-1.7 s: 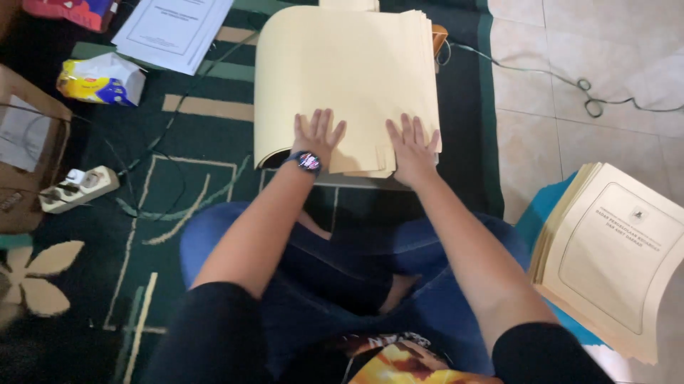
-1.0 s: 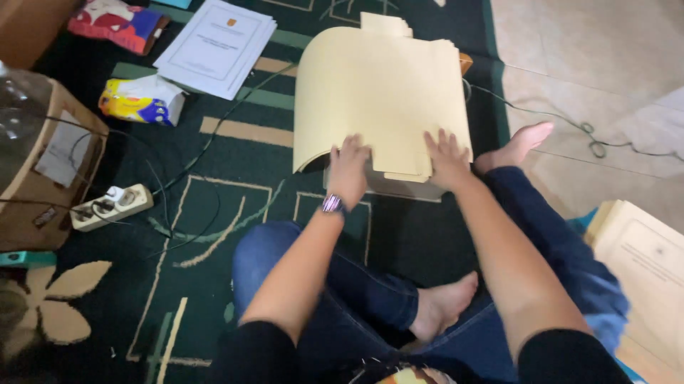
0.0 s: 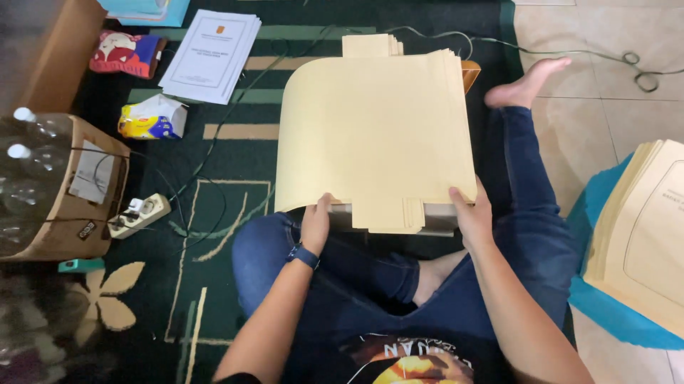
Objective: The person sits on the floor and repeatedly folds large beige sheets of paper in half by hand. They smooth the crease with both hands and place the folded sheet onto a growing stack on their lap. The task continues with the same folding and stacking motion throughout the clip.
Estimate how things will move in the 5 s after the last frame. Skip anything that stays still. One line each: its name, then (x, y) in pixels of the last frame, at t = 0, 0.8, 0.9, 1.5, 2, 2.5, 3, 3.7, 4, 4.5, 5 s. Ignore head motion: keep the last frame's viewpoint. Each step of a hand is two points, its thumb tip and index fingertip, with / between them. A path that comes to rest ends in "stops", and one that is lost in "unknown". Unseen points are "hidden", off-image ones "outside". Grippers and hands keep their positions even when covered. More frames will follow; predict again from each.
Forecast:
stack of unfolded beige sheets: (376, 133) (370, 144) (378, 147) (375, 166) (379, 172) (378, 168) stops
beige folder sheet: hidden hidden hidden hidden hidden hidden (388, 176) (389, 171) (385, 171) (379, 175) (374, 173)
small wooden stool: (468, 75) (483, 92) stops
left hand: (330, 192)/(325, 200) (297, 194)/(292, 194) (299, 200)/(295, 200) (298, 224)/(315, 223) (415, 320)/(400, 326) (481, 301)/(459, 299) (421, 280)/(418, 226) (409, 232)/(411, 225) (402, 217)/(398, 193) (397, 213)/(400, 188) (407, 238)/(408, 211)
right hand: (447, 184)/(469, 174) (460, 191)/(473, 185) (464, 198)/(477, 192) (485, 215)/(490, 217) (498, 211)/(508, 199) (506, 200)/(505, 193) (502, 199)/(507, 193) (511, 202)/(508, 197) (503, 212)/(513, 199) (425, 252)/(424, 223) (453, 236)/(452, 217)

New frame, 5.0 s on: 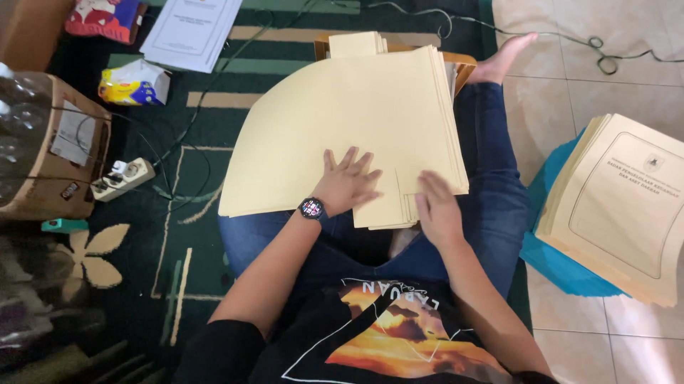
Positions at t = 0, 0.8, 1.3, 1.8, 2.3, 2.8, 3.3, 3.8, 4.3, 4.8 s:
beige folder sheet: (347, 133) (329, 134) (310, 134) (319, 140) (337, 130) (422, 158) (373, 148) (353, 148) (354, 140) (491, 132)
left hand: (376, 198)/(379, 173) (377, 201)/(382, 176) (394, 184)/(393, 152) (403, 196)/(395, 153) (406, 186)/(414, 170) (324, 168)/(327, 184) (298, 134)/(271, 97) (326, 134)/(320, 111) (356, 214)/(351, 163) (371, 188)/(396, 170)
right hand: (419, 195)/(419, 178) (420, 185)/(425, 163) (408, 168)/(402, 146) (393, 103)/(398, 82) (490, 210)/(489, 189) (489, 151)/(502, 124) (426, 131)/(437, 114) (377, 110)/(386, 85) (417, 169)/(431, 142) (493, 171)/(505, 153)

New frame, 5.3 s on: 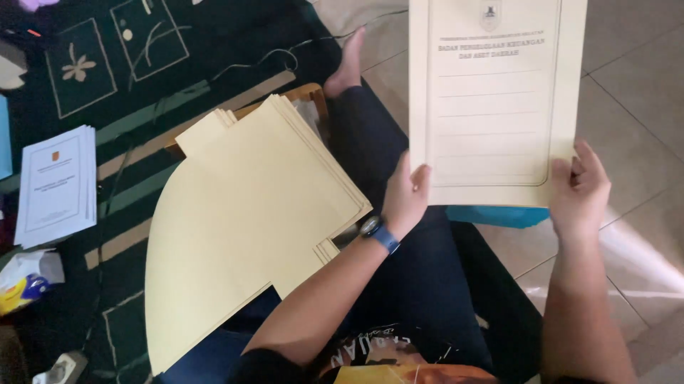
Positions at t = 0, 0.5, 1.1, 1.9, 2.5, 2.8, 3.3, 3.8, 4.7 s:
beige folder sheet: (494, 91) (500, 130) (503, 126) stops
beige folder sheet: (244, 219) (244, 219) (244, 219) (216, 211) (217, 213) (221, 213) (219, 213) (195, 227) (205, 223)
left hand: (425, 171)/(420, 152) (459, 202)/(454, 179) (448, 216)/(446, 199) (272, 295)/(263, 263) (246, 264)/(226, 235) (265, 272)/(251, 245) (254, 271)/(255, 255) (239, 279)/(249, 254) (253, 279)/(269, 258)
right hand: (559, 166)/(576, 144) (563, 169)/(570, 156) (553, 175)/(569, 153) (286, 291)/(263, 249) (272, 253)/(249, 222) (275, 257)/(267, 227) (296, 232)/(291, 229) (286, 230)/(281, 210) (250, 166)/(251, 142)

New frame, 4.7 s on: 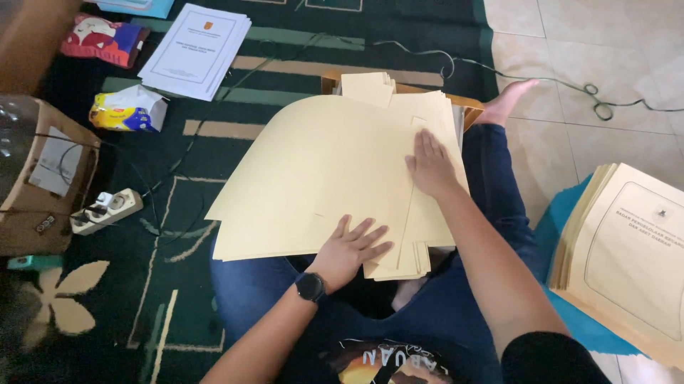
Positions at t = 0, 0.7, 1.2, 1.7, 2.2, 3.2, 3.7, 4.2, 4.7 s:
beige folder sheet: (329, 176) (342, 186) (426, 221) (375, 203) (372, 198) (528, 215) outside (639, 254) (621, 262)
left hand: (364, 251)/(392, 243) (365, 258)/(404, 256) (319, 242)/(326, 232) (298, 192)/(258, 168) (346, 188)/(342, 166) (400, 272)/(423, 255) (603, 284)/(601, 248) (584, 314)/(575, 275) (451, 272)/(462, 260)
right hand: (409, 155)/(418, 136) (476, 226)/(471, 198) (487, 222)/(493, 202) (444, 195)/(450, 179) (375, 171)/(383, 147) (525, 255)/(535, 229) outside (673, 326)/(679, 330) (572, 291)/(583, 271)

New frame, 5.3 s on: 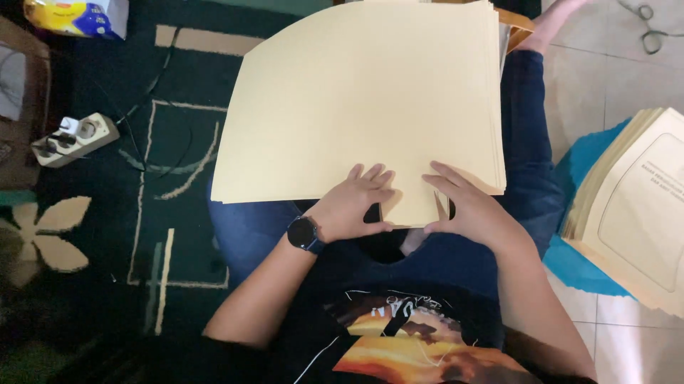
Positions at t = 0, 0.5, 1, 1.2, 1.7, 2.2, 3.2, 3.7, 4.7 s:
beige folder sheet: (366, 107) (362, 107) (363, 106) (362, 106) (357, 105) (318, 101) (317, 97) (393, 127) (377, 134)
left hand: (392, 229)/(393, 192) (382, 189)/(398, 160) (391, 195)/(394, 171) (390, 193)/(398, 177) (365, 198)/(372, 190) (401, 201)/(397, 150) (391, 203)/(411, 180) (382, 242)/(405, 245) (340, 119)/(326, 84)
right hand: (428, 233)/(426, 179) (417, 182)/(446, 144) (428, 177)/(453, 149) (451, 181)/(491, 149) (480, 173)/(477, 159) (405, 195)/(401, 177) (406, 122)/(417, 91) (518, 133)/(531, 108) (372, 127)/(375, 94)

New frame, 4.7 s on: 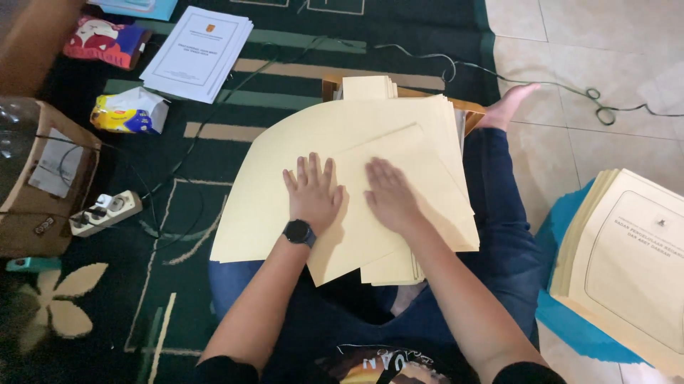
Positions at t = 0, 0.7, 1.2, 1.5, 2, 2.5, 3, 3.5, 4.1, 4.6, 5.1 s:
beige folder sheet: (374, 201) (381, 196) (395, 202) (539, 219) outside (638, 260) (626, 262) stops
left hand: (340, 186)/(329, 161) (338, 190)/(319, 168) (361, 265)/(365, 246) (408, 263)/(420, 257) (591, 274)/(588, 237) (580, 292)/(573, 265) (463, 267)/(470, 259) (365, 278)/(364, 241) (355, 232)/(364, 218) (383, 253)/(378, 220) (357, 260)/(372, 239)
right hand: (367, 193)/(369, 167) (425, 183)/(434, 157) (487, 215)/(489, 189) (485, 252)/(502, 221) outside (678, 334)/outside (614, 296)/(634, 278) (393, 279)/(387, 230) (373, 231)/(386, 202) (386, 234)/(402, 205) (415, 239)/(439, 199)

